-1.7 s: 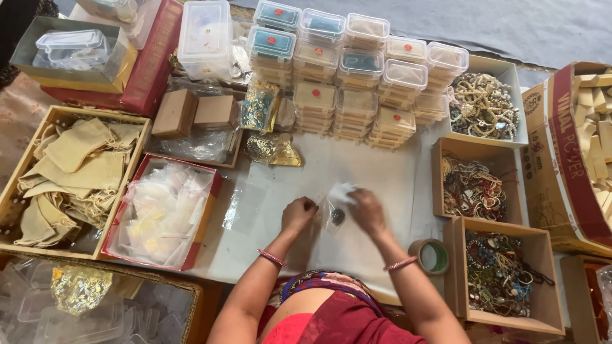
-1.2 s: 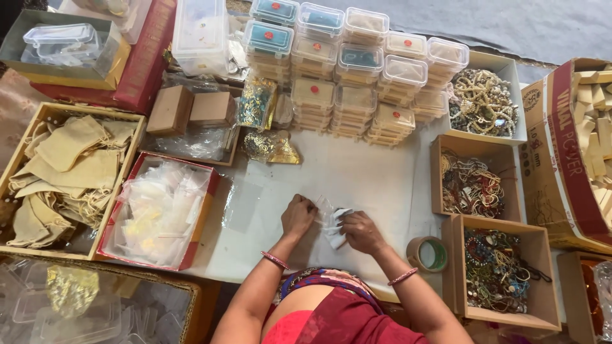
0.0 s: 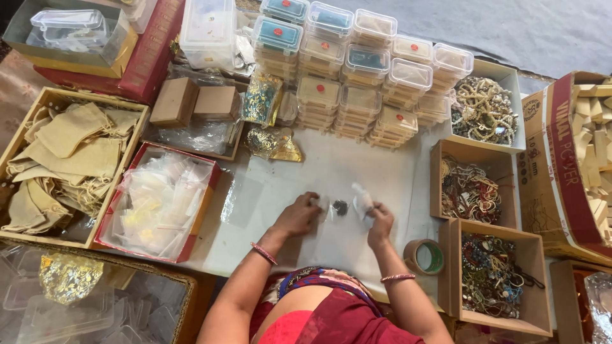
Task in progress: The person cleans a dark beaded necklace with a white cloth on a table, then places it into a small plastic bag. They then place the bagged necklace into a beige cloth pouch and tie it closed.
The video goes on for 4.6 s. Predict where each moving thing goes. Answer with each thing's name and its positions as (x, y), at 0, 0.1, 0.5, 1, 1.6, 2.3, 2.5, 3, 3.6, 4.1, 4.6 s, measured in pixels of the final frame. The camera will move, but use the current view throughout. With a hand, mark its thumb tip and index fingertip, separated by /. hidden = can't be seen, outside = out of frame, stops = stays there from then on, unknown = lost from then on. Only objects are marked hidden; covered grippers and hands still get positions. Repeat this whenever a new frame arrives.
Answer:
white cloth: (362, 203) (369, 197) (367, 182) (324, 188) (326, 218) (330, 187) (349, 188) (320, 203) (383, 194) (392, 199) (380, 198)
small plastic bag with dark beaded necklace: (338, 207) (338, 207) (334, 195) (312, 193) (330, 197) (319, 197) (327, 200) hidden hidden (326, 197) (326, 197)
left hand: (313, 222)/(320, 213) (318, 220)/(323, 215) (323, 190)/(323, 192) (307, 198)/(307, 192) (307, 194)/(309, 197) (311, 203)/(308, 189) (309, 202)/(307, 189) (304, 201)/(306, 190) (339, 209)/(345, 187) (306, 194)/(302, 184) (108, 231)/(95, 230)
right hand: (371, 210)/(369, 203) (377, 204)/(377, 197) (372, 191)/(371, 184) (323, 207)/(318, 191) (334, 232)/(326, 221) (328, 201)/(328, 184) (342, 199)/(345, 187) (330, 220)/(314, 213) (373, 210)/(378, 194) (359, 218)/(363, 199) (350, 217)/(352, 202)

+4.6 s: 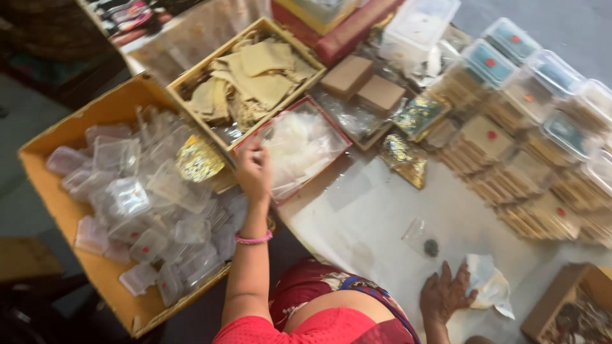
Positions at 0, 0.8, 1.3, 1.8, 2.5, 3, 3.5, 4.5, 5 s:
small plastic bag with dark beaded necklace: (426, 243) (426, 243) (426, 243) (426, 243) (426, 243) (426, 243) (426, 243) (424, 253) (428, 256)
beige drawstring pouch: hidden hidden hidden hidden (206, 91) (206, 92) (206, 93) (413, 208) (412, 208)
left hand: (264, 148)/(258, 142) (213, 147)/(202, 146) (241, 114)/(244, 107) (241, 119)/(232, 109) (243, 118)/(231, 99) (240, 120)/(228, 96) (230, 84)/(240, 83) (394, 233)/(404, 227) (397, 235)/(406, 226)
right hand: (433, 275)/(446, 263) (433, 273)/(442, 266) (430, 273)/(440, 264) (432, 273)/(442, 264) (430, 274)/(441, 265) (430, 275)/(441, 265) (431, 272)/(442, 263) (409, 264)/(412, 254) (428, 265)/(435, 269)

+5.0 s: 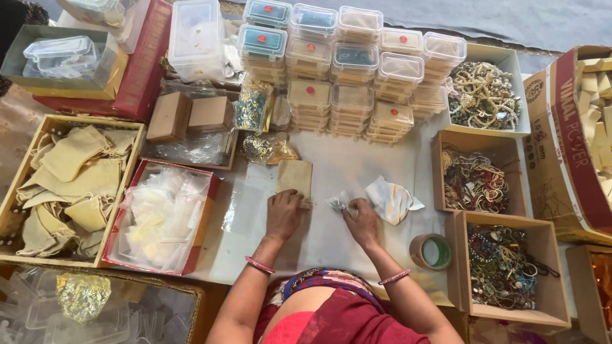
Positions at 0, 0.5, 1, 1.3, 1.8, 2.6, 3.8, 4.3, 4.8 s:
small plastic bag with dark beaded necklace: (339, 203) (340, 213) (325, 214) (328, 210) (331, 206) hidden hidden hidden hidden
beige drawstring pouch: (295, 180) (299, 184) (308, 189) (304, 195) (311, 194) (309, 193) (338, 208) (346, 212) (345, 202)
left hand: (301, 209)/(301, 197) (304, 205)/(303, 199) (316, 202)/(315, 194) (322, 205)/(321, 197) (326, 203)/(324, 196) (329, 207)/(332, 197) (333, 211)/(333, 205) (333, 216)/(334, 209) (323, 202)/(325, 197)
right hand: (342, 210)/(348, 209) (340, 216)/(346, 211) (329, 223)/(324, 216) (331, 209)/(326, 207) (335, 220)/(327, 214) (335, 217)/(332, 206) (341, 206)/(348, 195) (358, 215)/(357, 200) (349, 214)/(349, 205)

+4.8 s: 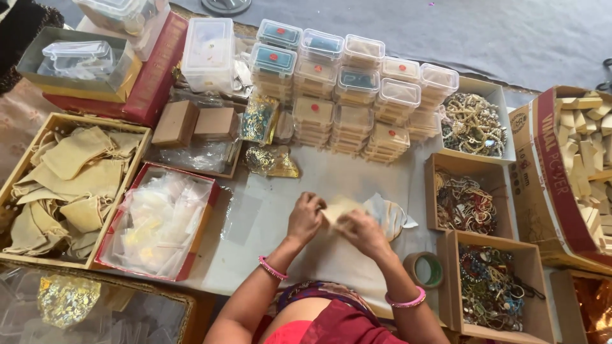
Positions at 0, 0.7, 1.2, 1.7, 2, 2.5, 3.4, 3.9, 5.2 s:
white cloth: (390, 215) (330, 210) (383, 202) stops
beige drawstring pouch: (341, 211) (333, 206) (331, 214) (332, 217) (340, 220) (332, 211) (331, 208) (333, 205) (328, 231)
left hand: (320, 211)/(323, 206) (308, 215)/(312, 212) (320, 225)/(318, 217) (323, 218)/(327, 212) (329, 225)/(330, 212) (331, 226)/(329, 209) (329, 217)/(325, 206) (322, 213)/(322, 208) (319, 225)/(308, 205)
right hand: (345, 223)/(346, 214) (328, 233)/(315, 222) (356, 218)/(367, 192) (343, 228)/(343, 208) (343, 228)/(349, 205) (341, 235)/(335, 224) (348, 208)/(342, 207) (347, 214)/(347, 209) (344, 214)/(345, 207)

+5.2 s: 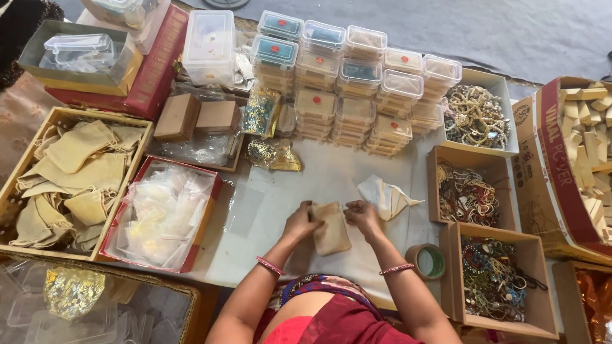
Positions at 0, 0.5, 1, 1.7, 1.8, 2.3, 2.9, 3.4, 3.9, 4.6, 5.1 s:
beige drawstring pouch: (330, 228) (333, 220) (333, 210) (335, 203) (335, 205) (339, 208) (339, 191) (335, 192) (332, 195) (273, 234) (228, 247)
left hand: (321, 222)/(310, 202) (313, 212)/(313, 206) (321, 218)/(319, 205) (318, 216)/(311, 210) (319, 217)/(311, 211) (317, 216)/(312, 204) (313, 212)/(314, 209) (321, 231)/(321, 227) (324, 240)/(323, 229) (205, 230)/(198, 229) (165, 305)/(143, 309)
right hand: (346, 211)/(347, 204) (342, 213)/(344, 212) (336, 212)/(337, 206) (333, 213)/(335, 210) (333, 214)/(338, 202) (334, 214)/(338, 210) (341, 208)/(341, 208) (345, 231)/(341, 229) (344, 231)/(340, 226) (346, 210)/(340, 211) (338, 207)/(334, 208)

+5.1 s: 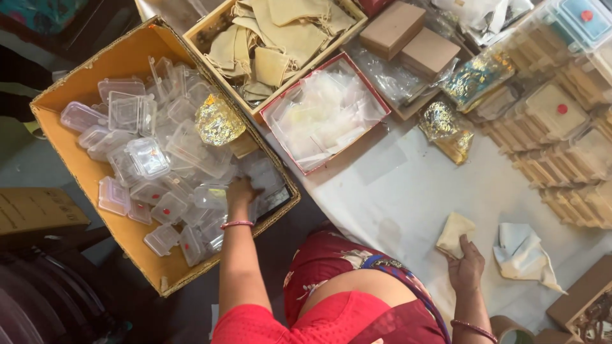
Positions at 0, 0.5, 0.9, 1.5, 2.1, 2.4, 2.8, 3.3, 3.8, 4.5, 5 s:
white cloth: (523, 255) (523, 255) (523, 255) (523, 255) (523, 255) (523, 256) (510, 236) (567, 241) (486, 212) (495, 218) (484, 210)
beige drawstring pouch: (455, 235) (471, 227) (495, 239) outside outside outside stops
small clear hinged plastic box: hidden hidden (238, 154) (463, 219) (464, 223) (461, 223) (461, 222) (465, 223) (463, 216) (466, 212) (463, 209)
left hand: (265, 184)/(250, 174) (264, 214)/(255, 190) (252, 165)/(222, 137) (446, 230)/(453, 194) (435, 237)/(453, 197) (434, 239)/(448, 193) (434, 238)/(450, 197) (437, 237)/(454, 200) (443, 236)/(453, 204) (445, 237)/(452, 205) (442, 238)/(450, 208)
right hand: (465, 237)/(458, 233) (466, 238)/(459, 235) (470, 244)/(462, 239) (482, 264)/(474, 254) (485, 267)/(490, 256) (509, 257)/(509, 253) (504, 243)/(501, 238) (541, 243)/(544, 242) (476, 218)/(478, 217) (473, 216)/(477, 211) (466, 218)/(460, 206)

